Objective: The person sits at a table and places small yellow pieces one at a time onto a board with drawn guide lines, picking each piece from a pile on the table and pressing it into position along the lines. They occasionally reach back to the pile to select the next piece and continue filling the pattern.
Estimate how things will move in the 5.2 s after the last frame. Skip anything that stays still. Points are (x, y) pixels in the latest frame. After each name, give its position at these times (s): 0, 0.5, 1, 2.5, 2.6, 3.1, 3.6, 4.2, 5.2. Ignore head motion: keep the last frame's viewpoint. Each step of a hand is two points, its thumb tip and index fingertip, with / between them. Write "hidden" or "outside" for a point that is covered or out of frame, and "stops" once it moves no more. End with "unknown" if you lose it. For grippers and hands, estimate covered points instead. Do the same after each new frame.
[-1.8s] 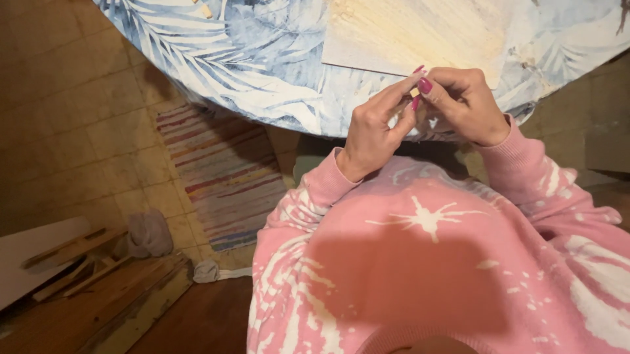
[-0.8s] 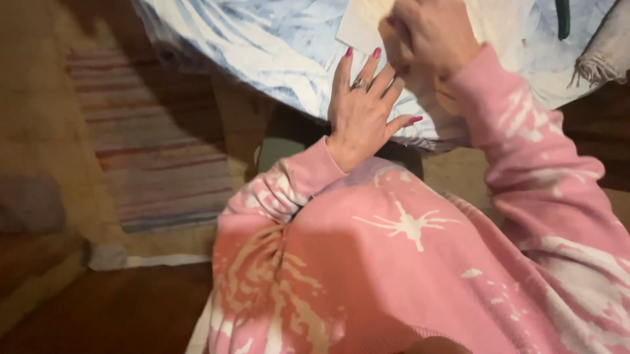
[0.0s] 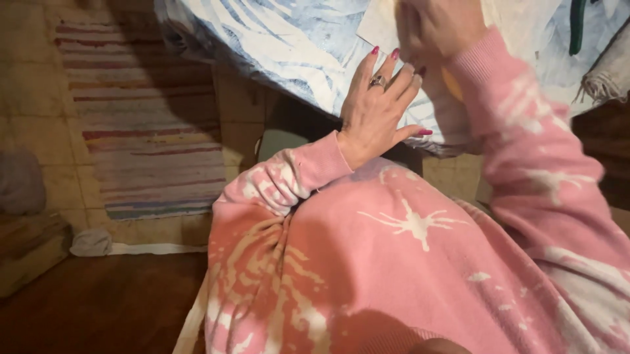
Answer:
small yellow rectangular piece: hidden (434, 89) (432, 83) (442, 95) (441, 96) hidden hidden (440, 104) (443, 106)
left hand: (417, 132)/(416, 74) (422, 113)/(433, 69) (420, 100)/(437, 67) (430, 113)/(443, 80) (430, 112)/(443, 79) (421, 132)/(424, 81) (419, 138)/(416, 88) (431, 121)/(449, 83) (433, 125)/(451, 88)
right hand: (415, 29)/(424, 34) (442, 83)/(441, 96) (442, 82)/(433, 93) (448, 92)/(440, 106) (450, 93)/(438, 109) (452, 98)/(463, 104) (425, 54)/(430, 57) (444, 101)/(438, 108) (452, 117)/(444, 116)

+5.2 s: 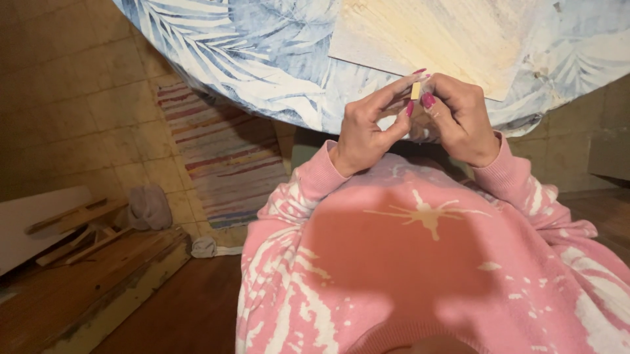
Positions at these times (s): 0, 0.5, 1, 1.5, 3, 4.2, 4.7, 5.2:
small yellow rectangular piece: (415, 90) (405, 96) (371, 104) (373, 104) hidden hidden hidden hidden
left hand: (406, 112)/(415, 73) (385, 118)/(400, 82) (343, 102)/(368, 90) (343, 103)/(370, 88) (288, 74)/(284, 43) unknown
right hand: (428, 100)/(423, 99) (413, 102)/(423, 106) (416, 93)/(426, 104) (410, 99)/(418, 97) outside (369, 51)/(371, 50) (361, 58)/(355, 49) (363, 65)/(360, 58)

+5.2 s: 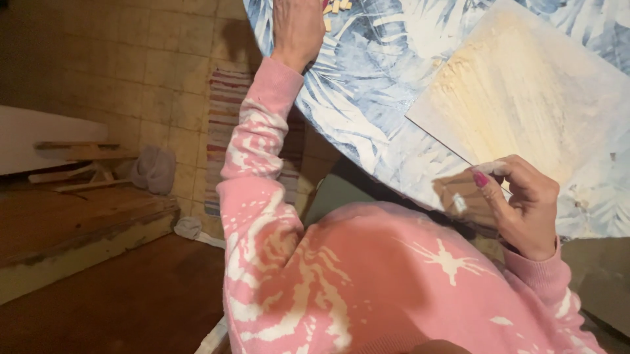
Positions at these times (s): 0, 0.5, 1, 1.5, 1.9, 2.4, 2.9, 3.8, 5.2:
small yellow rectangular piece: hidden (499, 149) (509, 182) (510, 183) (507, 181) (509, 184) (509, 184) (504, 188) hidden
right hand: (478, 178)/(477, 171) (502, 163)/(483, 150) (519, 181)/(502, 181) (529, 184)/(500, 180) (521, 186)/(496, 182) (526, 181)/(500, 190) (526, 180)/(505, 194) (502, 195)/(499, 195) (483, 122)/(493, 126)

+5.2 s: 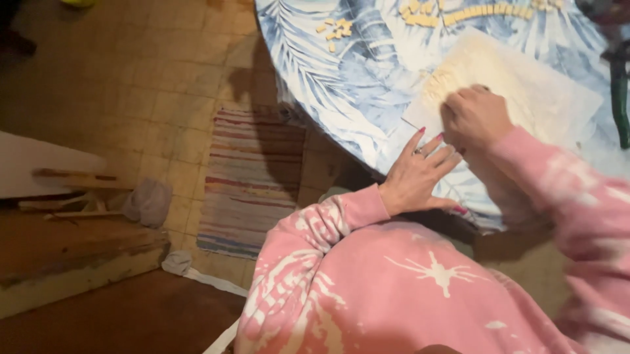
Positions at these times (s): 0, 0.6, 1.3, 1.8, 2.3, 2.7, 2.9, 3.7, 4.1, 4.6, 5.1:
left hand: (457, 208)/(458, 152) (456, 212)/(459, 157) (458, 214)/(460, 156) (458, 215)/(462, 157) (457, 214)/(462, 153) (455, 214)/(461, 157) (455, 214)/(462, 154) (455, 214)/(462, 156) (453, 214)/(462, 155) (472, 169)/(485, 130) (471, 169)/(489, 148)
right hand: (449, 116)/(457, 120) (452, 115)/(458, 122) (448, 110)/(455, 114) (478, 146)/(484, 151) (496, 160)/(504, 167) (449, 113)/(456, 117) (487, 158)/(495, 166) (474, 144)/(481, 150) (480, 155)/(487, 158) (489, 160)/(490, 164) (491, 160)/(491, 163)

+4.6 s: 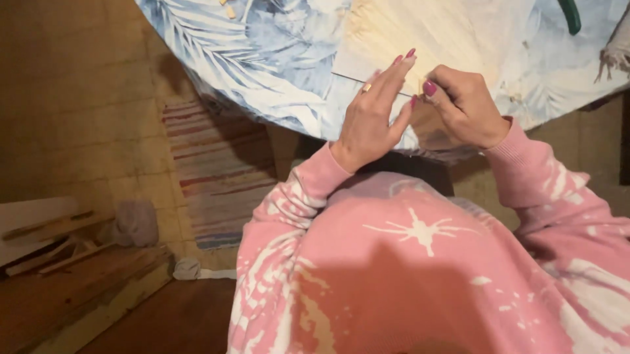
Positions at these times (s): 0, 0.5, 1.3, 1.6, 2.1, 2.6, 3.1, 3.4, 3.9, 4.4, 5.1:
small yellow rectangular piece: (421, 86) (424, 89) (422, 102) (421, 97) hidden hidden hidden hidden hidden hidden (425, 97)
left hand: (411, 106)/(410, 58) (409, 107)/(421, 76) (416, 109)/(419, 87) (417, 105)/(417, 85) (420, 123)/(413, 85) (422, 141)/(411, 94) (422, 143)/(412, 90) (421, 143)/(413, 92) (421, 143)/(412, 91) (422, 130)/(414, 84) (420, 112)/(427, 80)
right hand: (427, 88)/(430, 91) (429, 87)/(431, 90) (427, 92)/(426, 99) (428, 96)/(425, 109) (439, 92)/(443, 92) (382, 50)/(386, 46) (422, 79)/(428, 77) (392, 53)/(400, 50) (375, 33)/(386, 39) (446, 91)/(455, 95) (430, 93)/(429, 98)

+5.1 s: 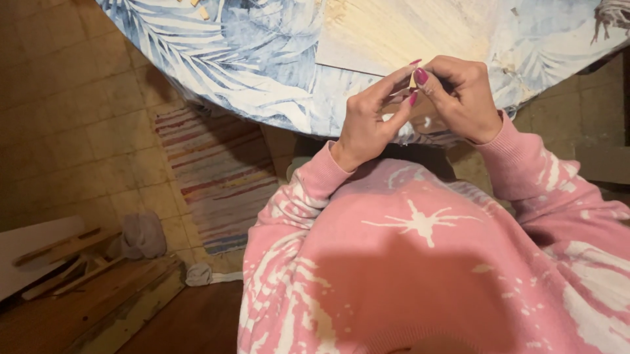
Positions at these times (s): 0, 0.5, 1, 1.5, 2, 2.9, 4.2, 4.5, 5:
left hand: (410, 98)/(414, 63) (403, 89)/(402, 75) (409, 104)/(398, 67) (411, 123)/(395, 71) (407, 126)/(391, 70) (406, 126)/(391, 72) (383, 109)/(361, 62) (387, 109)/(335, 53) (382, 111)/(328, 54)
right hand: (419, 76)/(419, 80) (422, 75)/(426, 84) (422, 69)/(434, 78) (396, 41)/(396, 37) (423, 66)/(421, 64) (358, 19)/(365, 22) (408, 64)/(417, 66) (353, 33)/(361, 29) (399, 68)/(400, 65)

